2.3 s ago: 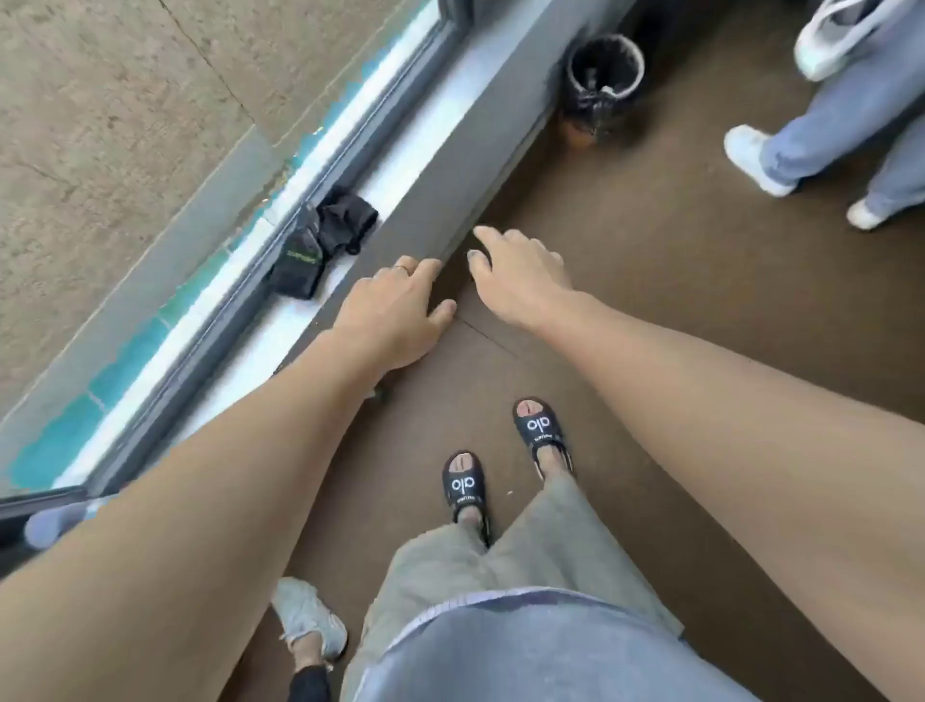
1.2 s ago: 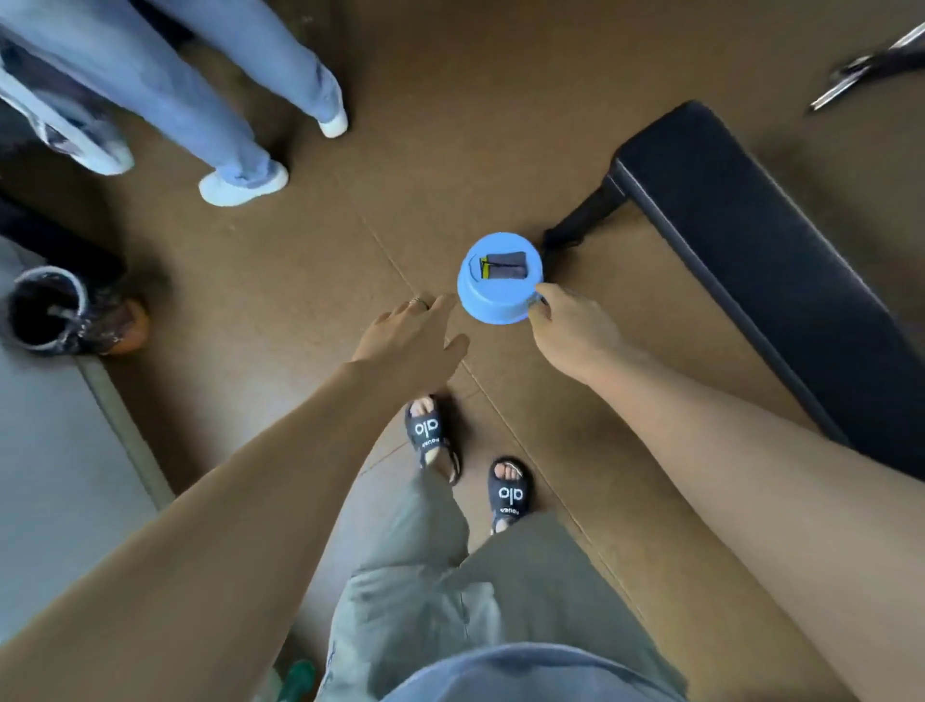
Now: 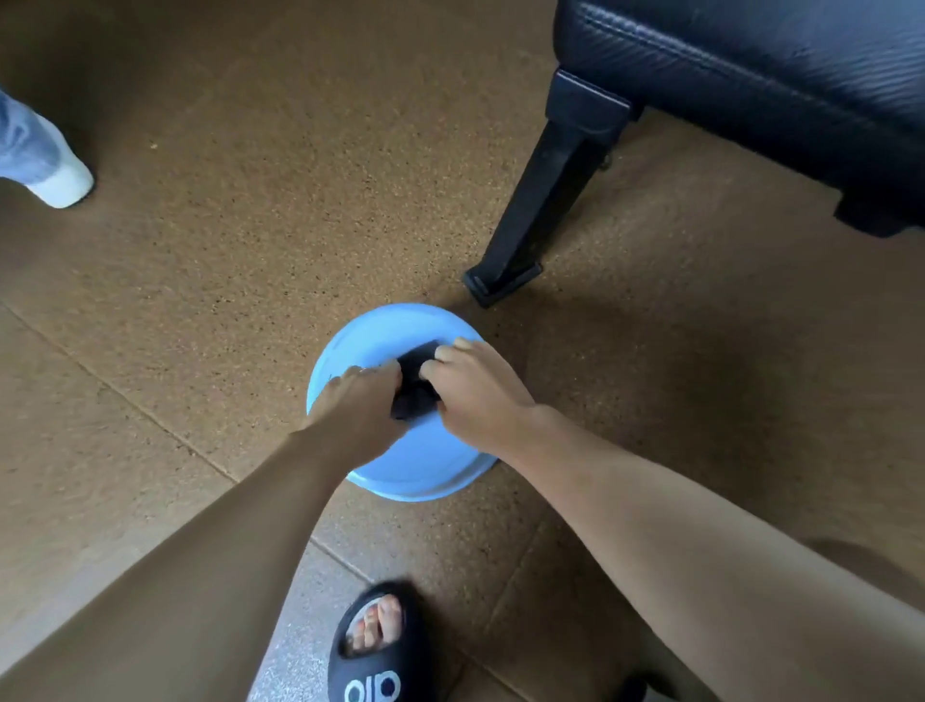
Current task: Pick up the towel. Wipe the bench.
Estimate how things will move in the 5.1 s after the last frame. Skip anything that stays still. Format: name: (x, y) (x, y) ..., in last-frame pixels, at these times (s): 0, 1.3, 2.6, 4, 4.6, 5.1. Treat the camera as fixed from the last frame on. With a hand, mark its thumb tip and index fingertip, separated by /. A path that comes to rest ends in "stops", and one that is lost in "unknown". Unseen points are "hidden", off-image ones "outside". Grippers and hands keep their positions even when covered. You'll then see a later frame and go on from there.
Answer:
gray towel with yellow patch: (415, 382) (805, 28) outside outside outside outside
left hand: (400, 415)/(392, 397) (888, 60)/(851, 87) (857, 8)/outside outside outside outside
right hand: (447, 394)/(439, 392) outside outside outside outside outside

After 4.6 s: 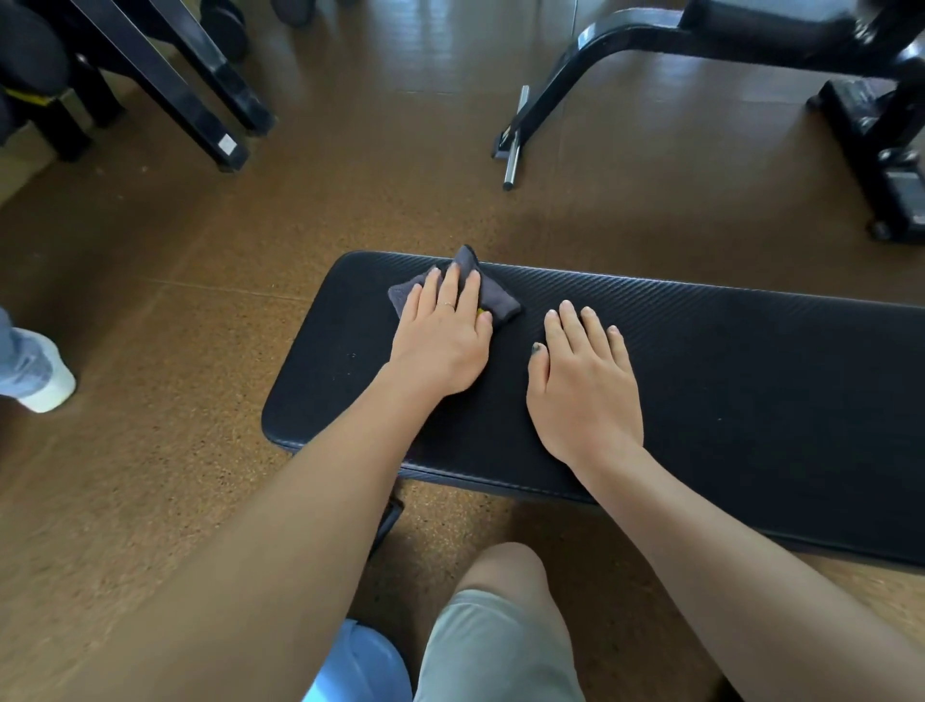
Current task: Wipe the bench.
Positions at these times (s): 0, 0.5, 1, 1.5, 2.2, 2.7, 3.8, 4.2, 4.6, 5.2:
gray towel with yellow patch: (455, 294) (462, 294) (398, 345) (413, 302) (455, 367) (446, 377) (475, 275) (448, 268) (483, 278) (385, 272)
left hand: (480, 306)/(471, 268) (484, 311)/(478, 271) (420, 359)/(412, 316) (441, 318)/(428, 279) (259, 386)/(259, 373) (255, 391)/(290, 386) (257, 379)/(289, 386) (257, 384)/(299, 394) stops
right hand: (541, 345)/(557, 308) (543, 344)/(559, 309) (541, 350)/(556, 312) (541, 348)/(554, 311) (399, 404)/(384, 364) (413, 425)/(386, 385) (437, 271)/(439, 250) (392, 262)/(406, 255) (440, 273)/(446, 251) (324, 289)/(334, 252)

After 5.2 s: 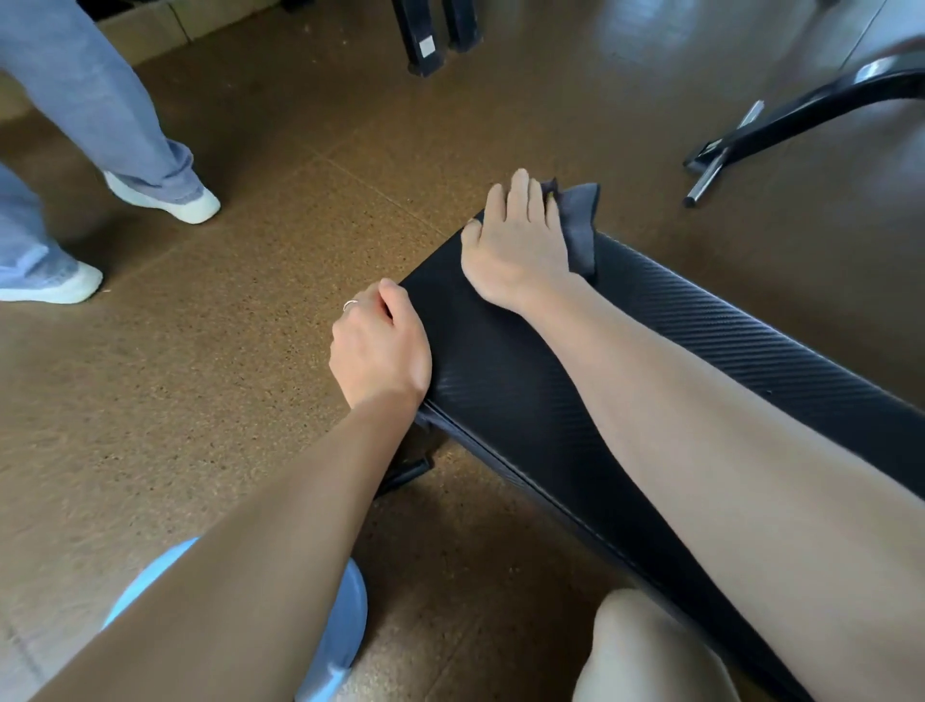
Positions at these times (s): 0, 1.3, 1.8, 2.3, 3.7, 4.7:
gray towel with yellow patch: (546, 232) (535, 409) (533, 426) (425, 325) (621, 357) (672, 405)
left hand: (374, 283)/(405, 320) (365, 355)/(374, 321) (375, 371)/(392, 345) (372, 362)/(405, 364) (368, 367)/(349, 318) (712, 436)/(692, 364)
right hand: (478, 220)/(504, 186) (456, 425)/(485, 356) (488, 467)/(477, 390) (380, 360)/(366, 315) (590, 351)/(598, 302) (809, 482)/(817, 422)

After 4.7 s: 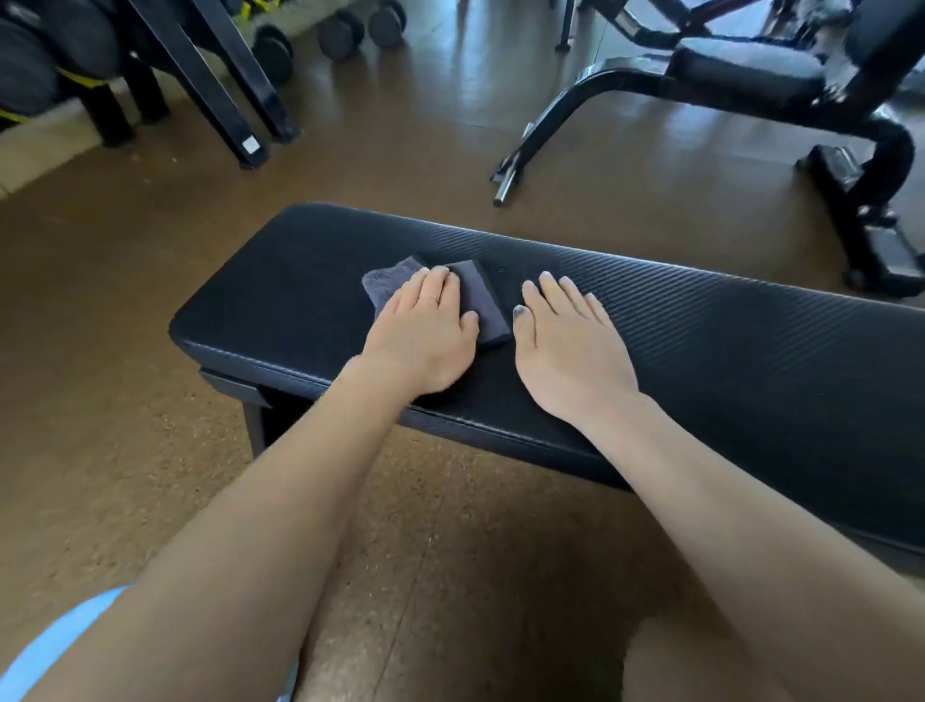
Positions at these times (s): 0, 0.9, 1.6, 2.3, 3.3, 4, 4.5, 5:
gray towel with yellow patch: (438, 301) (470, 401) (512, 344) (547, 337) (581, 284) (633, 278) (668, 281) (725, 393)
left hand: (466, 309)/(445, 269) (508, 435)/(493, 377) (541, 367)/(524, 350) (589, 345)/(563, 304) (615, 294)/(618, 264) (673, 284)/(664, 263) (691, 284)/(702, 268) (788, 419)/(772, 360)
right hand: (524, 308)/(531, 275) (548, 313)/(546, 288) (604, 278)/(598, 259) (628, 268)/(630, 267) (706, 297)/(708, 264) (762, 309)/(751, 281) (784, 312)/(785, 289) (784, 312)/(784, 290)

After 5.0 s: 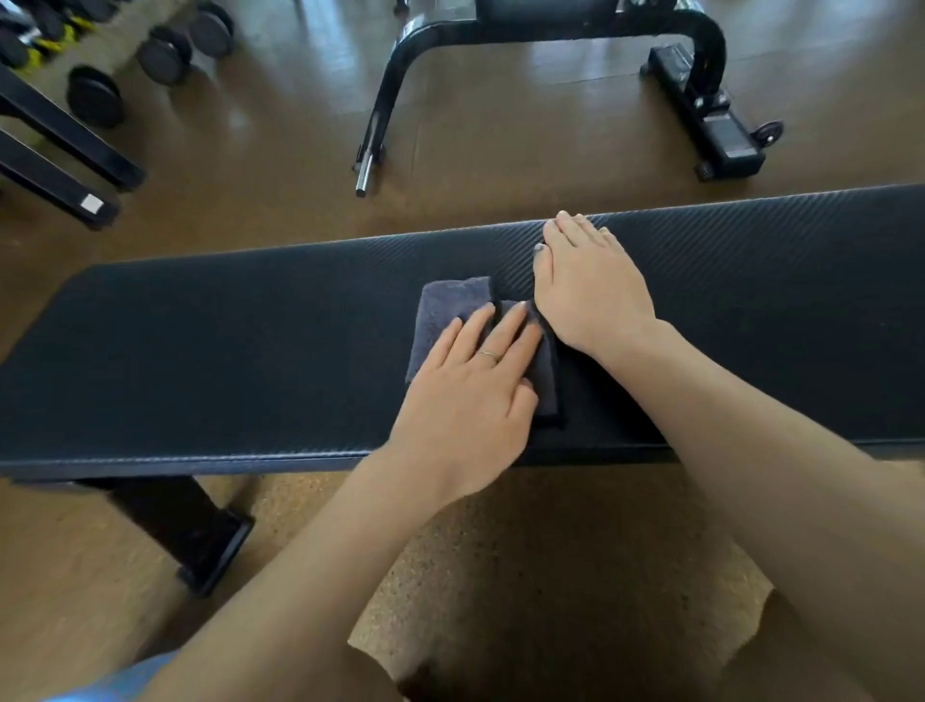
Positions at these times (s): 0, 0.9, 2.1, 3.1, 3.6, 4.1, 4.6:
gray towel with yellow patch: (483, 349) (387, 331) (614, 349) (593, 344) (594, 315) (670, 234) (694, 296)
left hand: (521, 361)/(530, 302) (421, 340)/(416, 292) (671, 374)/(686, 310) (649, 364)/(653, 298) (642, 334)/(648, 275) (718, 240)/(708, 197) (748, 298)/(729, 246)
right hand: (547, 249)/(556, 225) (577, 284)/(574, 243) (690, 278)/(677, 248) (676, 282)/(678, 248) (744, 260)/(742, 233) (805, 251)/(799, 217) (808, 250)/(795, 233)

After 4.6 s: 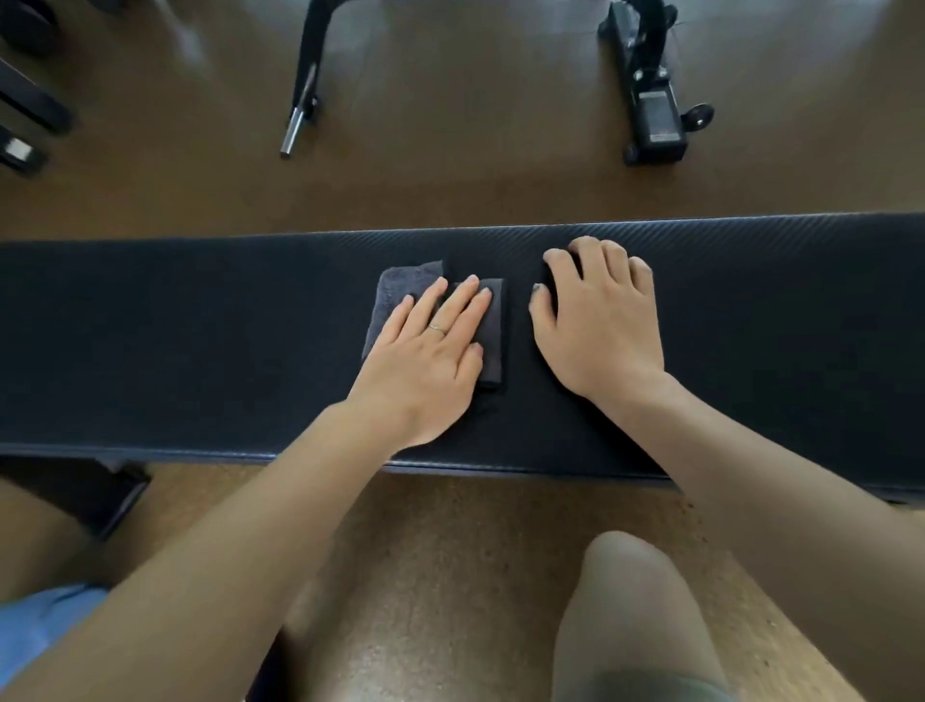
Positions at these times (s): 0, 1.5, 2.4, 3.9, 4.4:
gray towel with yellow patch: (435, 326) (471, 405) (513, 401) (613, 302) (517, 267)
left hand: (474, 332)/(480, 278) (519, 433)/(518, 360) (560, 422)/(571, 352) (655, 310)/(654, 257) (556, 270)/(548, 227)
right hand: (547, 287)/(558, 265) (637, 310)/(648, 267) (654, 307)/(653, 277) (728, 324)/(725, 279) (731, 293)/(714, 257)

